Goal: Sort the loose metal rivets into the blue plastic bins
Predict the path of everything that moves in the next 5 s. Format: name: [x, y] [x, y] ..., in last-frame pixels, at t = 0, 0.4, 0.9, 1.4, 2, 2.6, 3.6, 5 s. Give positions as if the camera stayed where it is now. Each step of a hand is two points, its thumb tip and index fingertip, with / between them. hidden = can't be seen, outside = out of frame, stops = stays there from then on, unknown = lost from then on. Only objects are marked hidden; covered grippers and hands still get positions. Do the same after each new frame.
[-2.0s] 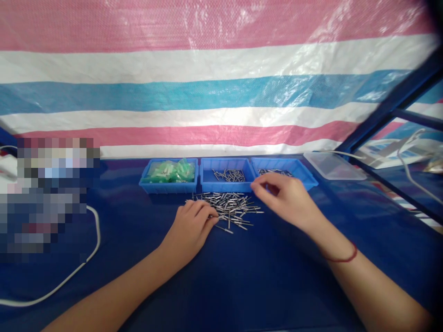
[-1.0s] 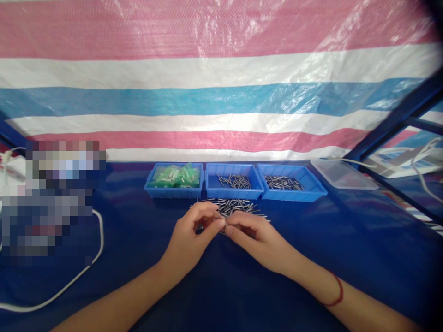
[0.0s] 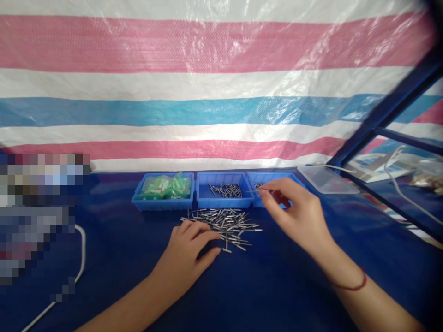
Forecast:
silver metal rivet: hidden hidden [217, 238] [217, 235] [232, 219] hidden hidden hidden
silver metal rivet: hidden hidden hidden hidden hidden hidden [215, 230] [244, 187]
left hand: [215, 249]/[221, 241] [214, 247]/[216, 249] [211, 237]/[211, 231] [212, 236]/[213, 233] [217, 246]/[218, 235] [210, 239]/[213, 229] [212, 230]/[212, 231] [208, 234]/[210, 226]
right hand: [263, 195]/[260, 196] [276, 185]/[275, 182] [221, 245]/[222, 255] [222, 241]/[219, 246] [243, 219]/[241, 227] [293, 176]/[293, 180] [220, 237]/[220, 239] [252, 198]/[249, 200]

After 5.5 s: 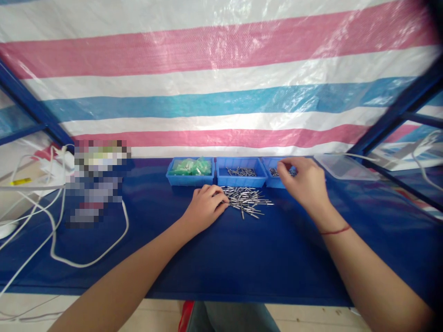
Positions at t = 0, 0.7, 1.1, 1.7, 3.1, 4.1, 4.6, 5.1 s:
silver metal rivet: hidden hidden [231, 195] [231, 195] [231, 195] [291, 160] hidden hidden
silver metal rivet: hidden hidden hidden [199, 232] [199, 232] [199, 232] [206, 209] hidden
left hand: [228, 204]/[229, 206] [229, 202]/[227, 202] [230, 197]/[231, 199] [227, 193]/[227, 192] [229, 194]/[230, 193] [224, 197]/[221, 196] [206, 235]/[198, 226] [210, 222]/[214, 220]
right hand: [281, 166]/[278, 167] [236, 202]/[233, 206] [235, 200]/[232, 199] [235, 200]/[237, 206] [233, 200]/[233, 204] [293, 162]/[292, 162] [276, 170]/[278, 161] [233, 202]/[227, 196]

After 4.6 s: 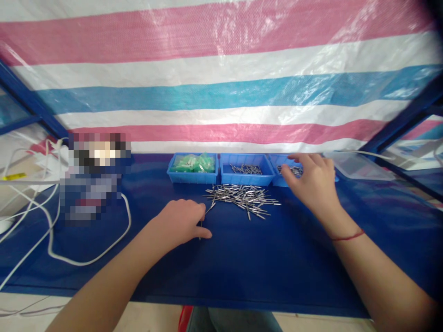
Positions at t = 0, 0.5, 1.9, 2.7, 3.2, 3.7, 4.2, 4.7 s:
silver metal rivet: [209, 209] hidden [238, 196] [240, 185] [303, 161] hidden hidden hidden
left hand: [208, 236]/[199, 226] [212, 222]/[217, 220] [237, 203]/[236, 205] [232, 199]/[230, 191] [224, 210]/[207, 203] [222, 207]/[217, 209] [230, 202]/[227, 205] [235, 195]/[234, 195]
right hand: [284, 167]/[287, 158] [237, 202]/[231, 195] [240, 196]/[242, 199] [249, 187]/[247, 191] [303, 160]/[305, 161] [244, 200]/[239, 195] [237, 205]/[234, 207] [238, 201]/[235, 206]

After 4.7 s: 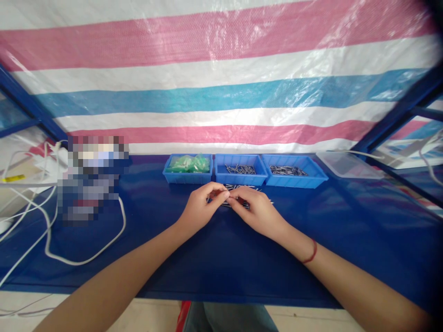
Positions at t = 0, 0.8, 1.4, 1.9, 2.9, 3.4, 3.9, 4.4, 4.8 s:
silver metal rivet: [229, 195] [235, 185] [287, 162] hidden hidden hidden hidden hidden hidden
silver metal rivet: hidden hidden hidden hidden [228, 194] [230, 194] [230, 192] [231, 190] [250, 174]
right hand: [230, 200]/[228, 205] [244, 184]/[242, 187] [289, 161]/[288, 163] [233, 195]/[230, 201] [230, 197]/[231, 200] [234, 194]/[234, 199] [234, 193]/[235, 197] [236, 192]/[235, 194] [257, 176]/[254, 180]

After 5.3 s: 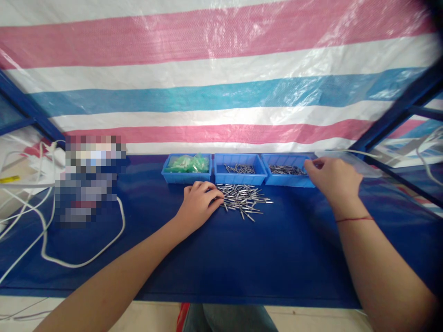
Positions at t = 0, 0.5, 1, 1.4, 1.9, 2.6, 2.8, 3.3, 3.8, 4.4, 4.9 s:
silver metal rivet: hidden hidden [229, 196] [231, 193] [230, 191] [231, 183] [283, 158] hidden hidden hidden hidden
right hand: [306, 161]/[311, 168] [238, 191]/[236, 190] [231, 198]/[231, 204] [235, 192]/[235, 198] [234, 192]/[235, 195] [244, 185]/[242, 188] [284, 163]/[282, 164] [283, 164]/[282, 164] [237, 200]/[237, 203] [231, 201]/[229, 206] [231, 202]/[230, 209]

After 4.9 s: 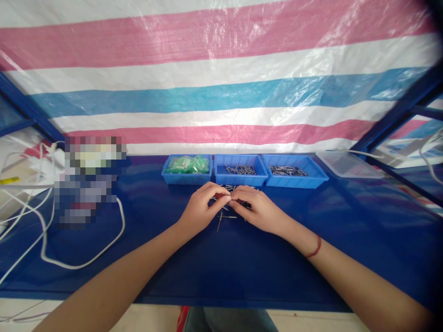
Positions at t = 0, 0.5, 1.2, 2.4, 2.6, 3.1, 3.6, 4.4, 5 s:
silver metal rivet: [230, 196] [231, 192] [295, 152] hidden hidden hidden hidden hidden hidden
silver metal rivet: [219, 222] [219, 222] [219, 222] [226, 204] [229, 196] [229, 196] [230, 193] [299, 154] hidden
left hand: [228, 197]/[229, 197] [226, 197]/[228, 196] [219, 211]/[206, 212] [222, 206]/[224, 204] [226, 197]/[224, 191] [227, 195]/[225, 197] [226, 194]/[226, 194] [229, 208]/[230, 209] [225, 199]/[226, 201]
right hand: [231, 203]/[231, 210] [236, 195]/[232, 197] [296, 156]/[292, 157] [229, 210]/[231, 215] [230, 202]/[229, 207] [231, 200]/[230, 207] [232, 197]/[233, 199] [299, 154]/[300, 153] [233, 204]/[234, 208]

